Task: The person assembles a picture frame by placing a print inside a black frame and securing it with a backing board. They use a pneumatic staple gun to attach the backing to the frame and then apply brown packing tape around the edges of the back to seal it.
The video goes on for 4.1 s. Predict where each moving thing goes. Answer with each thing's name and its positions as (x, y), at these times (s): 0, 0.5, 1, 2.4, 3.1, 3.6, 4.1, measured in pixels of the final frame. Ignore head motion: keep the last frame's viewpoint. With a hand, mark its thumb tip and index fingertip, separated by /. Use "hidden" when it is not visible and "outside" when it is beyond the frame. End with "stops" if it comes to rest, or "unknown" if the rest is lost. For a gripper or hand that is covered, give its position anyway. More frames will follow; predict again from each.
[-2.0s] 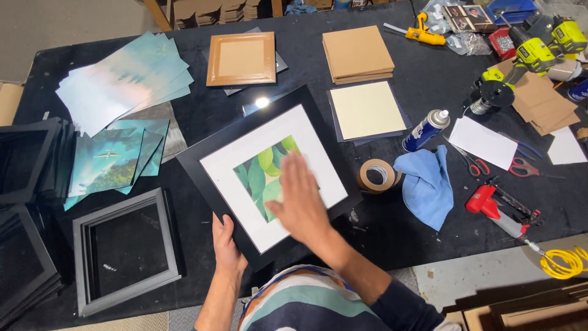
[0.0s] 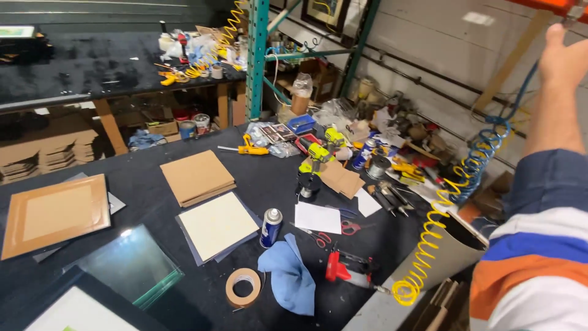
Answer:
black framed green leaf print: hidden outside (120, 326) hidden outside outside (21, 278)
right hand: (555, 26)/outside (337, 174)/(331, 185) (276, 243)/(254, 232) unknown

